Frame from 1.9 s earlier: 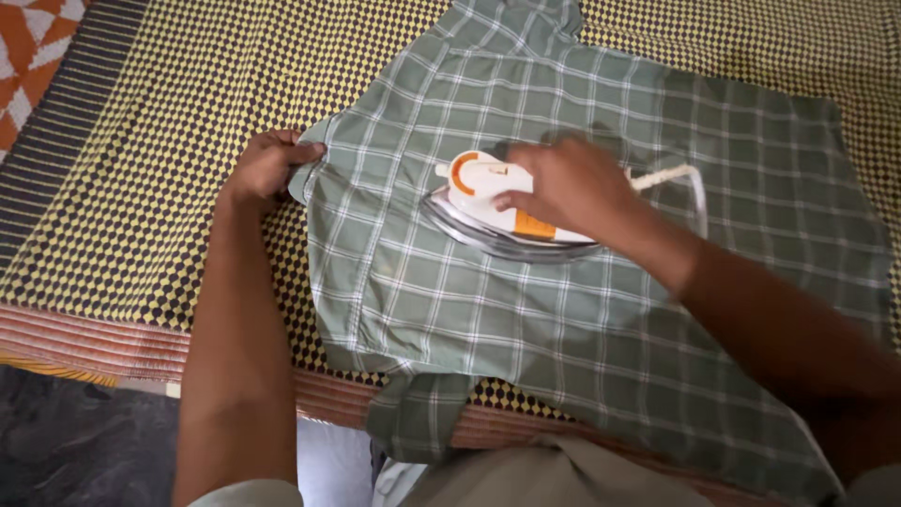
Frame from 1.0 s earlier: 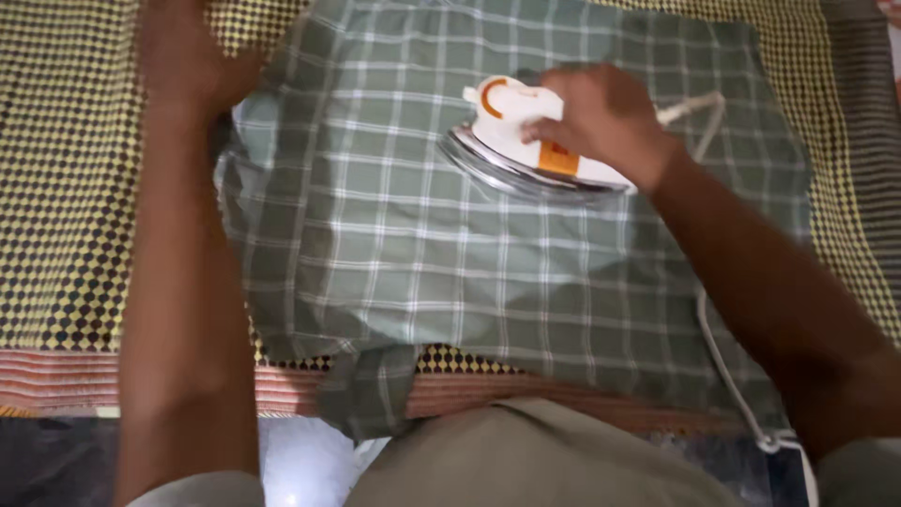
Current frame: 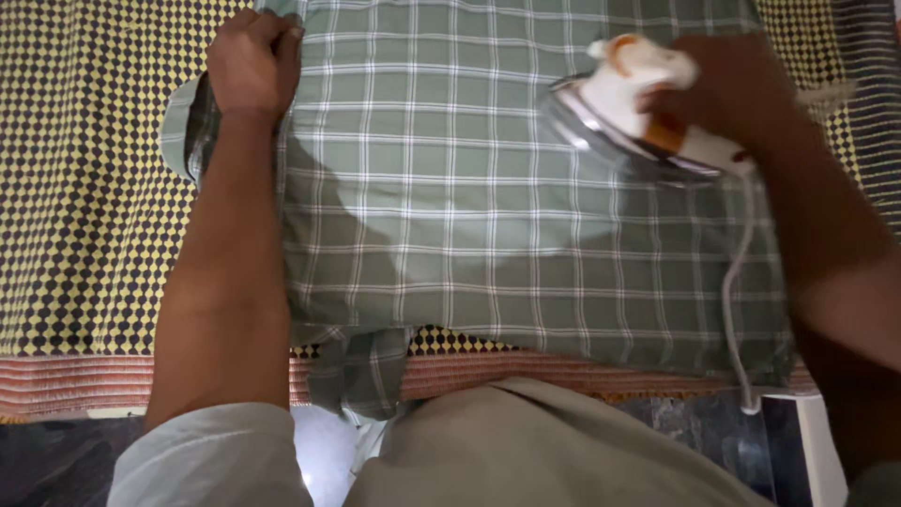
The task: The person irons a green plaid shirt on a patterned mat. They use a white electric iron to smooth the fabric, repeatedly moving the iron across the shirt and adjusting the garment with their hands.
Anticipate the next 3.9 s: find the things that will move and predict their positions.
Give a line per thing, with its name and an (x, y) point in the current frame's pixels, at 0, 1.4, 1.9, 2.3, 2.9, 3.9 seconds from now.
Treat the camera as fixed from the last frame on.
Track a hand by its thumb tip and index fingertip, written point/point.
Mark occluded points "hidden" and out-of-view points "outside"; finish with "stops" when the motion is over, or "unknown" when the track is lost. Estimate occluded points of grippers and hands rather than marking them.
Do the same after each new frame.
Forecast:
white and orange electric iron: (653, 121) hidden (733, 65) (738, 58) (733, 71) (752, 40)
green plaid shirt: (507, 183) (506, 167) (516, 146) stops
left hand: (291, 35)/(289, 30) (279, 35)/(279, 34) (287, 35)/(281, 40) (296, 42)/(296, 40) (295, 46)/(290, 52) (294, 39)/(290, 43)

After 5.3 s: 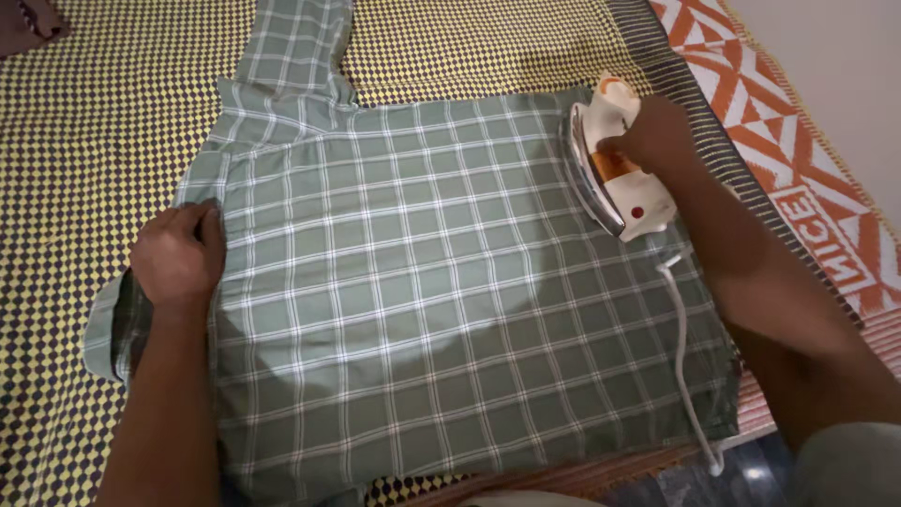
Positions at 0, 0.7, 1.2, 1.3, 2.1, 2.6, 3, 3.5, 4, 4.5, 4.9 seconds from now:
white and orange electric iron: (619, 162) (570, 190) (369, 223) (361, 214) (323, 211) (321, 262) (272, 280) (275, 217) (220, 219) (217, 226) (314, 289)
green plaid shirt: (443, 282) (437, 301) (434, 305) (437, 304) (445, 296) (414, 313) (428, 317) stops
left hand: (212, 210)/(210, 215) (203, 212)/(198, 218) (199, 214)/(197, 216) (195, 205)/(186, 207) (198, 161)/(199, 166) (132, 189)/(134, 199) (132, 289)/(124, 269) (133, 288)/(120, 265) (131, 285)/(123, 264) (129, 281)/(112, 263) (127, 281)/(109, 263)
right hand: (600, 149)/(631, 133) (552, 182)/(575, 150) (351, 227)/(357, 186) (342, 217)/(350, 178) (304, 214)/(305, 166) (300, 261)/(313, 220) (261, 276)/(273, 235) (241, 206)/(265, 176) (160, 169)/(179, 170) (148, 193)/(177, 182) (279, 278)/(297, 261)

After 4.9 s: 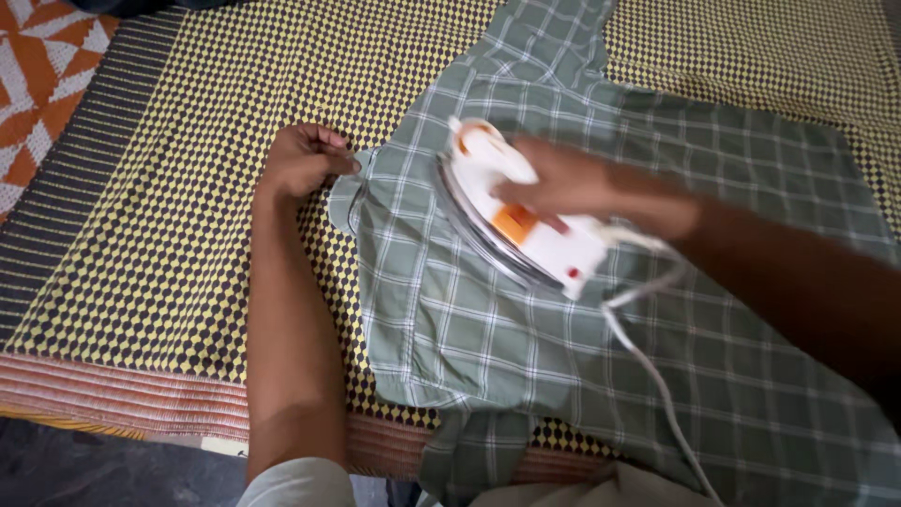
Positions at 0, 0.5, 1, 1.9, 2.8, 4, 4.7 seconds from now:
white and orange electric iron: (515, 214) (513, 212) (453, 133) (432, 132) (532, 177) (494, 143) (526, 202)
green plaid shirt: (598, 275) (587, 271) (596, 279) (614, 271) (602, 285) (593, 282) (585, 290)
left hand: (350, 166)/(343, 148) (362, 168)/(354, 163) (360, 172)/(352, 166) (353, 172)/(345, 165) (368, 114)/(354, 114) (444, 68)/(440, 66) (440, 65)/(438, 61)
right hand: (495, 193)/(507, 186) (487, 186)/(501, 187) (421, 78)/(433, 93) (402, 75)/(449, 65) (504, 138)/(525, 140) (468, 105)/(505, 79) (516, 188)/(515, 170)

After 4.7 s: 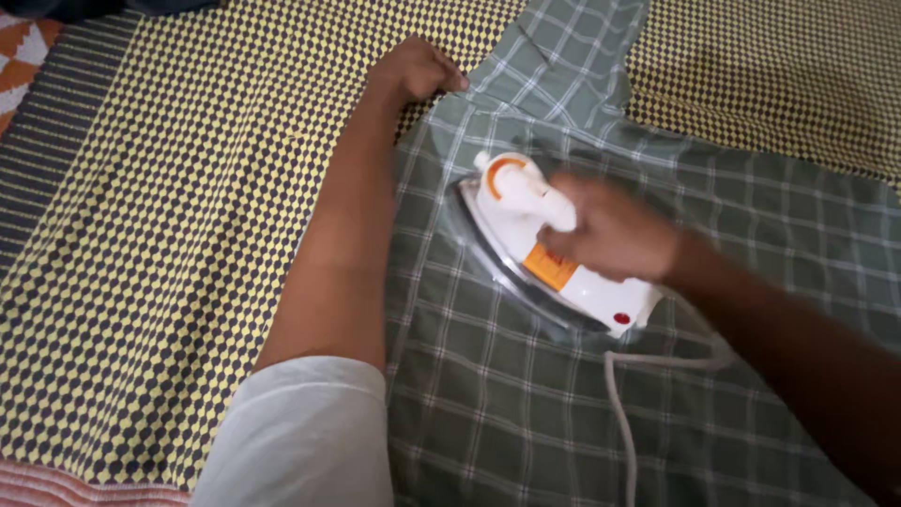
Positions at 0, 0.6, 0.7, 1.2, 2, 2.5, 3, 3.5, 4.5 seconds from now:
white and orange electric iron: (552, 253) (535, 221) (533, 198) (525, 290) (623, 202) (582, 184) (587, 176) (580, 174) (643, 193)
green plaid shirt: (605, 338) (599, 331) (601, 320) (606, 325) (590, 321) (584, 306) stops
left hand: (459, 88)/(457, 83) (457, 83)/(451, 77) (455, 81)/(451, 76) (454, 84)/(449, 76) (443, 86)/(441, 81) (453, 134)/(459, 106) (459, 139)/(450, 107) (461, 139)/(446, 100) (463, 137)/(453, 95)
right hand: (542, 239)/(541, 217) (525, 197)/(539, 177) (524, 172)/(537, 154) (519, 280)/(520, 249) (627, 180)/(624, 159) (595, 164)/(589, 141) (590, 159)/(587, 137) (587, 151)/(580, 129) (651, 176)/(646, 162)

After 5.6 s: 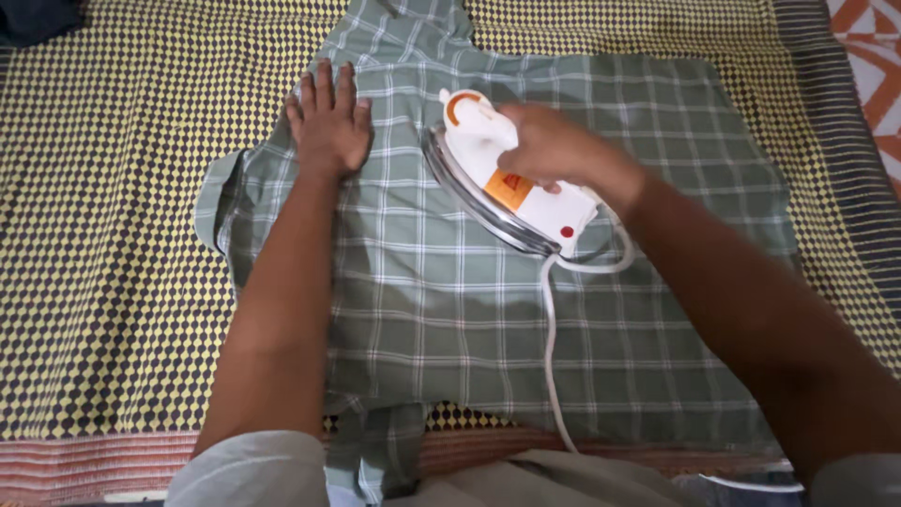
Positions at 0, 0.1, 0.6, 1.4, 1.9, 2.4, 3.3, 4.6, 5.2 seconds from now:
white and orange electric iron: (510, 177) (524, 182) (622, 165) (603, 149) (616, 142) (631, 119) (689, 93) (676, 109) (707, 81)
green plaid shirt: (486, 237) (486, 237) (486, 237) (486, 237) (509, 221) (506, 231) (508, 230) (495, 223) (495, 223)
left hand: (363, 102)/(343, 63) (364, 103)/(342, 63) (366, 104)/(341, 65) (424, 114)/(398, 96) (668, 102)/(663, 97) (699, 93)/(677, 77) (745, 60)/(721, 32) (728, 66)/(699, 32) (761, 31)/(729, 7)
right hand: (508, 160)/(500, 141) (521, 163)/(510, 145) (626, 133)/(623, 127) (762, 125)/(786, 127) (793, 152)/(809, 177) (805, 153)/(809, 177) (806, 140)/(828, 175) (797, 131)/(831, 146) (798, 133)/(821, 156)

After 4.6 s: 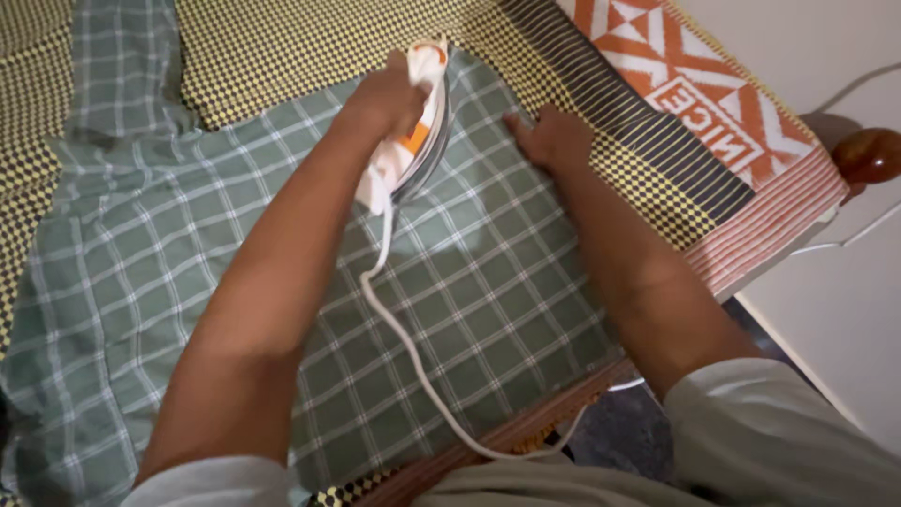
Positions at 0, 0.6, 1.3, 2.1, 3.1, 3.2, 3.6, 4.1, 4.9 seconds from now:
white and orange electric iron: (411, 130) (428, 95) (443, 93) (428, 112) (463, 130) (463, 126) (466, 111) (486, 102) (507, 122)
left hand: (427, 82)/(394, 61) (444, 44)/(414, 30) (395, 58)/(395, 51) (213, 210)/(173, 182) (224, 212)/(183, 180) (224, 212)/(183, 180) (223, 212)/(182, 180) (221, 215)/(180, 183) (215, 212)/(173, 182)
right hand: (509, 113)/(545, 112) (510, 115)/(541, 123) (542, 102)/(540, 93) (448, 91)/(465, 86) (445, 89)/(479, 83) (448, 88)/(482, 78) (452, 72)/(483, 59) (472, 68)/(493, 53) (496, 99)/(512, 83)

